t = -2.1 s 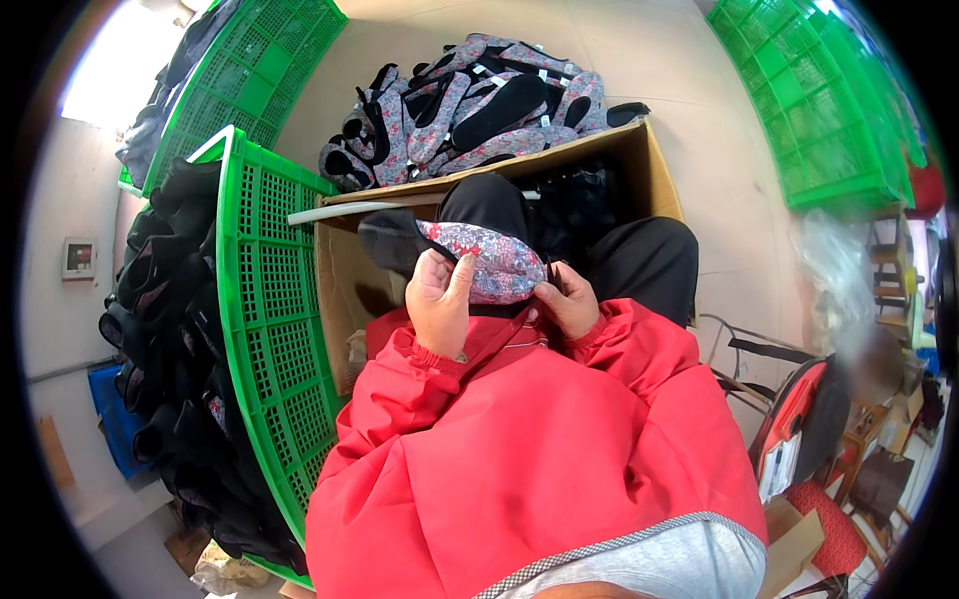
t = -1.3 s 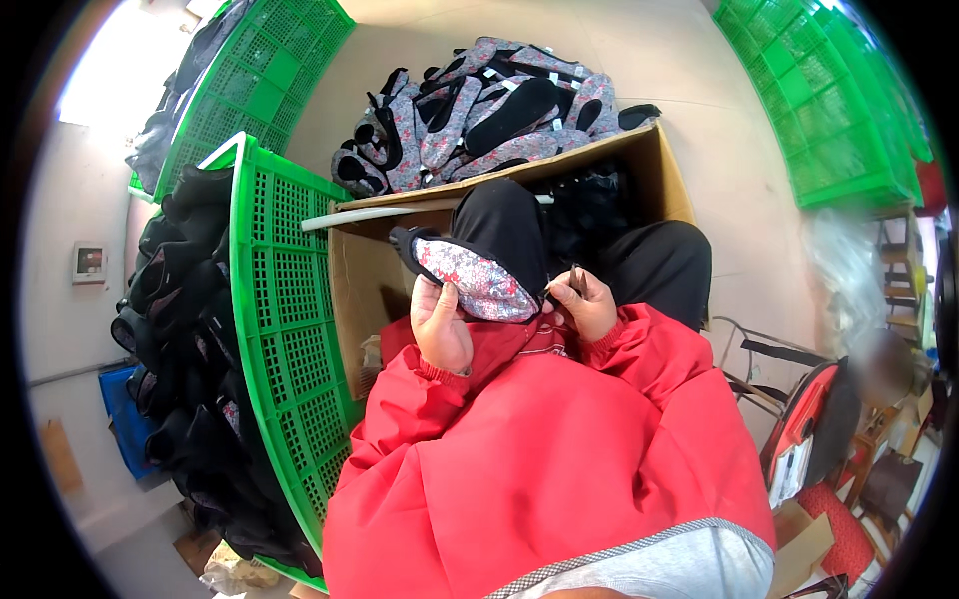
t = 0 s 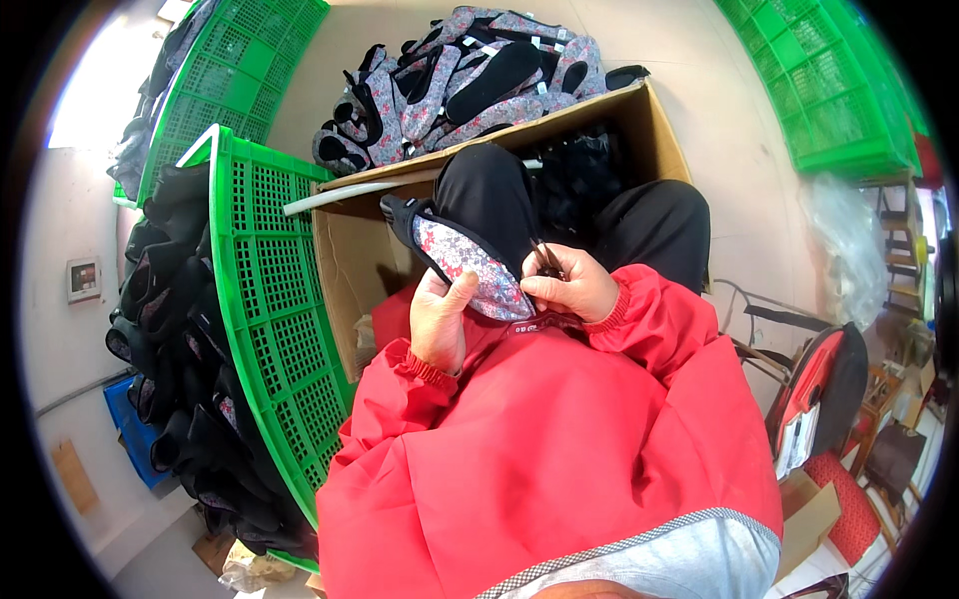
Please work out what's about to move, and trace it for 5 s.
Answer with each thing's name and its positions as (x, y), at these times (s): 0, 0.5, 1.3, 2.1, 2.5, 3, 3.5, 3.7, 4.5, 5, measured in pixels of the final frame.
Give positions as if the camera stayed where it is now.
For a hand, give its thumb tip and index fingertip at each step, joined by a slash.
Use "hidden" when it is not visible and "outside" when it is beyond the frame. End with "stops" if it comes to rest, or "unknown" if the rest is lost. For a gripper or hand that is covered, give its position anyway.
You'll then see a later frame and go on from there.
floral fabric shoe with black sole: (460, 261) (458, 267) (443, 266) (444, 265) (451, 265) (502, 280) (566, 275) (600, 248) (645, 253) (740, 235)
small black thread snips: (547, 262) (532, 278) (502, 275) (498, 278) (508, 280) (633, 196) (678, 261) hidden hidden hidden
left hand: (473, 273)/(470, 256) (491, 292)/(478, 269) (468, 298)/(463, 267) (472, 300)/(460, 268) (468, 296)/(459, 262) (470, 244)/(496, 255) (518, 207)/(551, 216) (546, 238)/(558, 200) (611, 240)/(618, 209) (605, 208)/(601, 187)
right hand: (527, 282)/(531, 282) (516, 304)/(522, 302) (491, 296)/(496, 304) (491, 300)/(498, 306) (496, 298)/(499, 303) (607, 233)/(604, 176) (647, 287)/(648, 257) (666, 284)/(675, 259) (689, 291)/(691, 268) (725, 276)/(724, 279)

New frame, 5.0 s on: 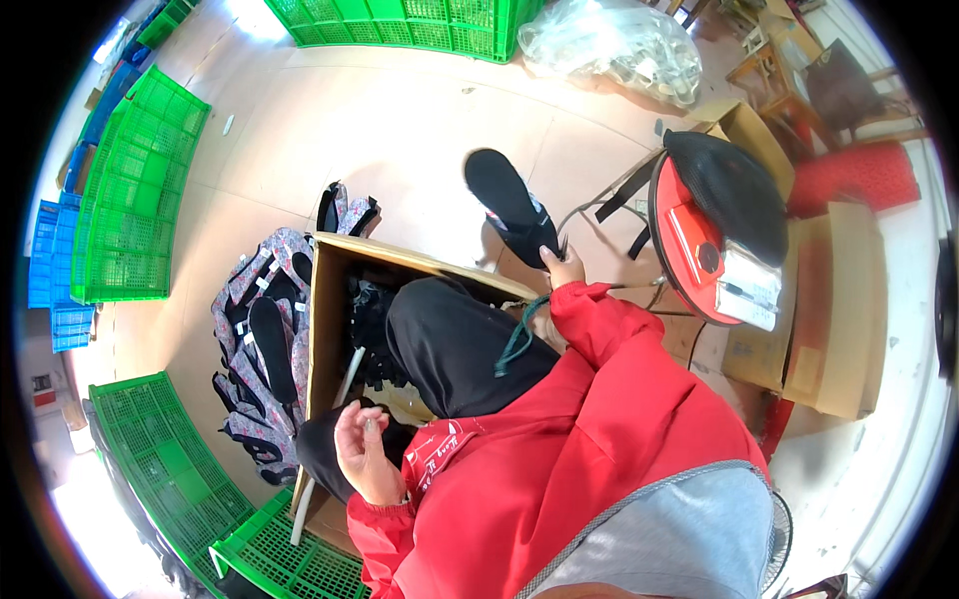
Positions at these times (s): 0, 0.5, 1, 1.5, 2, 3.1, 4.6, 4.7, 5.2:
floral fabric shoe with black sole: (271, 346) (271, 346) (271, 346) (271, 346) (275, 354) (264, 349) (424, 498) (431, 501) (445, 511)
small black thread snips: hidden hidden hidden (514, 203) (396, 389) (401, 381) (401, 459) (406, 455) (386, 428)
left hand: (371, 421)/(356, 406) (383, 421)/(373, 410) (395, 414)/(385, 399) (371, 444)/(360, 434) (296, 415)/(281, 412) (291, 419)/(277, 419) (355, 471)/(351, 463) (368, 471)/(363, 462) (395, 470)/(382, 460)
right hand: (541, 248)/(545, 245) (539, 242)/(544, 240) (528, 254)/(528, 243) (495, 211)/(489, 195) (400, 394)/(381, 390) (400, 400)/(395, 399) (411, 486)/(407, 467) (411, 477)/(411, 465) (383, 453)/(384, 446)

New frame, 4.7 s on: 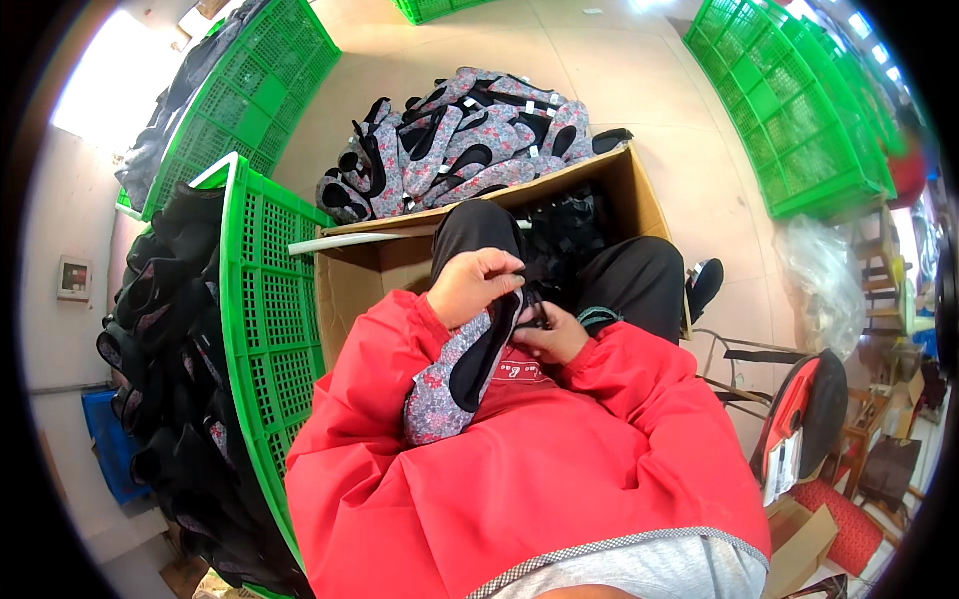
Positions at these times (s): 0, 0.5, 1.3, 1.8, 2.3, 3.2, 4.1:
floral fabric shoe with black sole: (463, 362) (468, 382) (468, 376) (469, 376) (469, 376) (470, 373) (473, 380)
small black thread snips: (536, 311) (579, 278) (563, 302) (547, 309) (547, 307) (552, 303) (542, 316)
left hand: (516, 282)/(518, 274) (532, 309)/(532, 291) (532, 292)/(528, 297) (537, 290)/(534, 296) (537, 289)/(534, 297) (514, 268)/(521, 254) (510, 336)/(505, 318)
right hand: (517, 328)/(523, 321) (548, 288)/(552, 286) (573, 302)/(563, 311) (548, 310)/(548, 316) (544, 308)/(544, 315) (556, 304)/(554, 310) (539, 321)/(524, 312)

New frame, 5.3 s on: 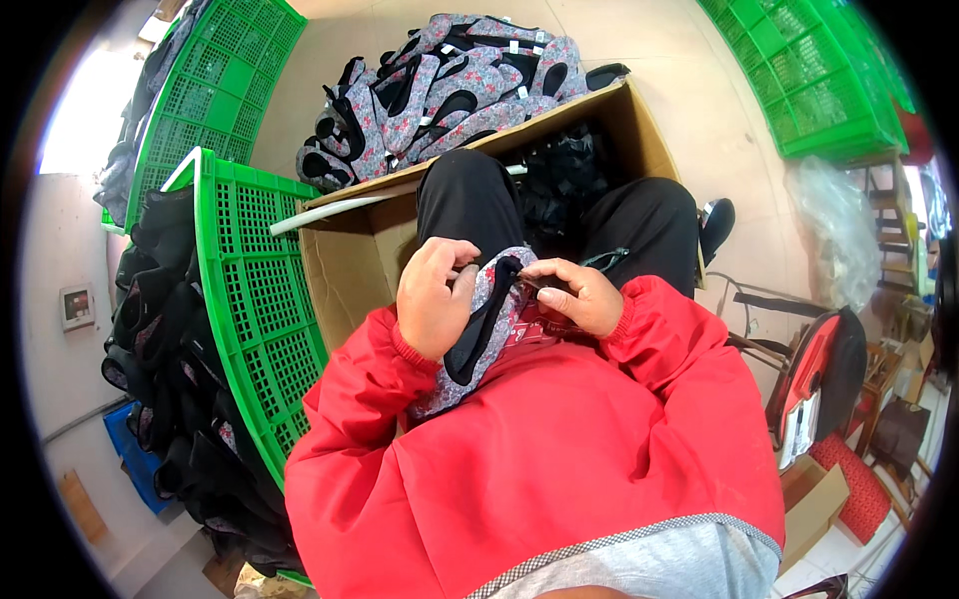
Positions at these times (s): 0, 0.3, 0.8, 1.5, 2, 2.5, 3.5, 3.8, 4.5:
floral fabric shoe with black sole: (474, 332) (479, 331) (487, 330) (490, 326) stops
small black thread snips: (545, 283) (549, 273) (540, 279) (545, 266) (541, 261) (537, 261) (531, 259) (530, 260) (557, 262)
left hand: (467, 264)/(465, 255) (490, 273)/(488, 250) (504, 262)/(502, 254) (506, 271)/(513, 257) (510, 276)/(520, 261) (513, 287)/(524, 274) (512, 290)/(525, 277) (517, 285)/(523, 276) (513, 272)/(521, 248)
right hand: (541, 293)/(525, 272) (547, 281)/(535, 267) (533, 289)/(535, 275) (541, 267)/(537, 264) (543, 260)/(541, 263) (542, 265)/(547, 261) (533, 266)/(542, 263) (535, 265)/(542, 259) (540, 267)/(549, 258)

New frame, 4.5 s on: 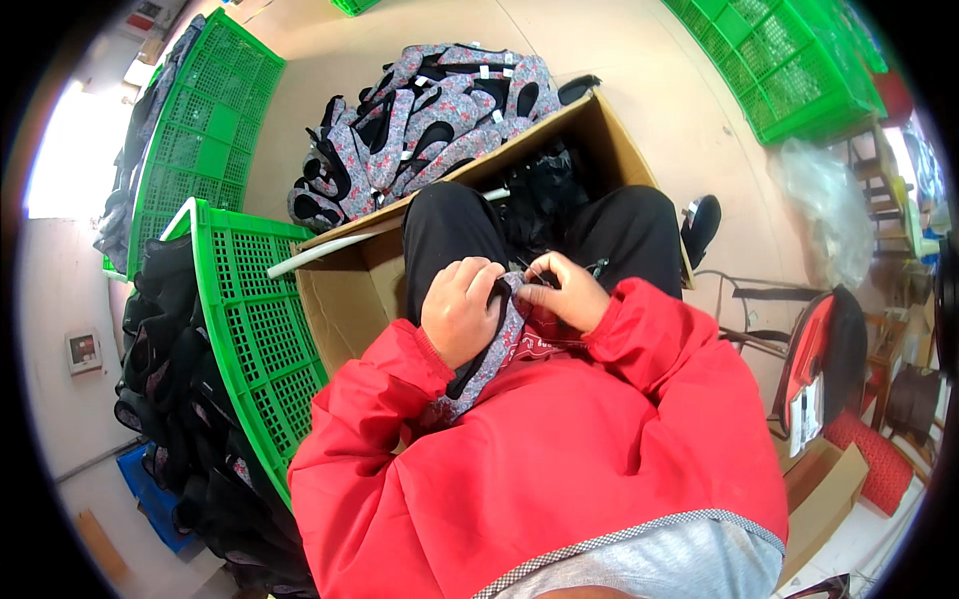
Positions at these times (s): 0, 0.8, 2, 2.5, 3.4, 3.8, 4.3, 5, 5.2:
floral fabric shoe with black sole: (487, 350) (478, 326) (477, 317) (479, 313) (488, 322) (483, 331) (477, 330) (490, 309) (458, 289)
small black thread snips: (539, 282) (525, 272) (517, 266) (512, 199) (519, 253) (517, 269) (493, 254) (467, 237) (482, 244)
left hand: (496, 296)/(501, 272) (472, 273)/(463, 272) (469, 265)/(461, 265) (479, 218)/(465, 194) (459, 294)/(467, 245) (448, 310)/(451, 270) (462, 306)/(452, 300) (459, 294)/(494, 260) (440, 287)/(450, 248)
right hand: (523, 288)/(532, 278) (521, 283)/(511, 267) (513, 269)/(506, 265) (488, 224)/(504, 171) (517, 266)/(498, 246) (500, 283)/(486, 266) (505, 288)/(492, 280) (466, 264)/(446, 263) (464, 258)/(458, 249)

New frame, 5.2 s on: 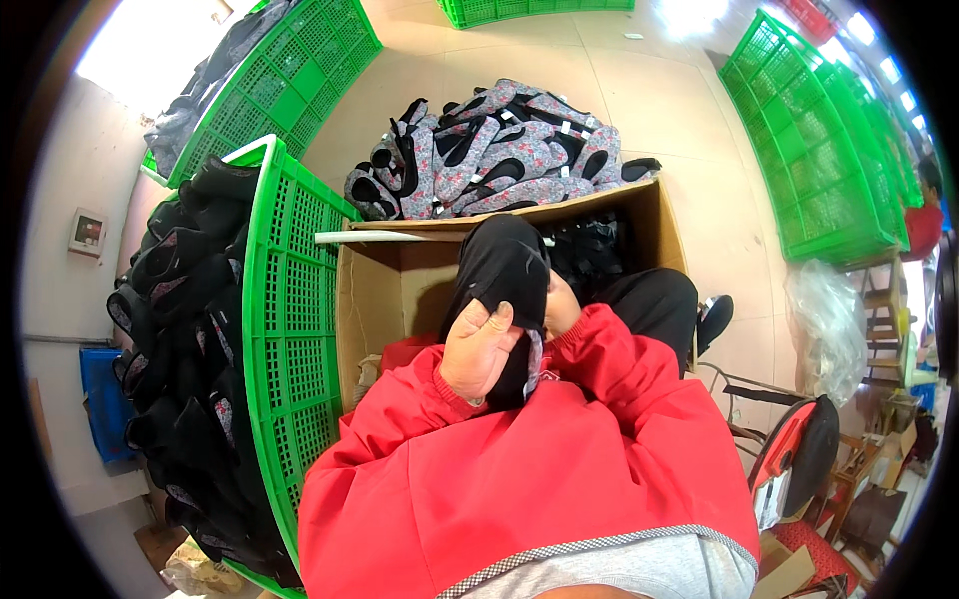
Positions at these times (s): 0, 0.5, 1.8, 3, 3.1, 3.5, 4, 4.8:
small black thread snips: (537, 280) (557, 301) (552, 282) (537, 273) (538, 271) (539, 264) (537, 247) (554, 309)
left hand: (506, 304)/(520, 274) (511, 283)/(502, 297) (507, 255)/(503, 254) (511, 222)/(514, 215) (508, 234)/(515, 226) (516, 230)/(513, 227) (511, 200)/(513, 195) (471, 293)/(465, 285)
right hand: (518, 287)/(514, 278) (530, 322)/(542, 315) (547, 291)/(549, 272) (533, 277)/(535, 278) (536, 277)/(536, 277) (536, 270)/(537, 270) (533, 255)/(537, 252) (533, 317)/(548, 311)

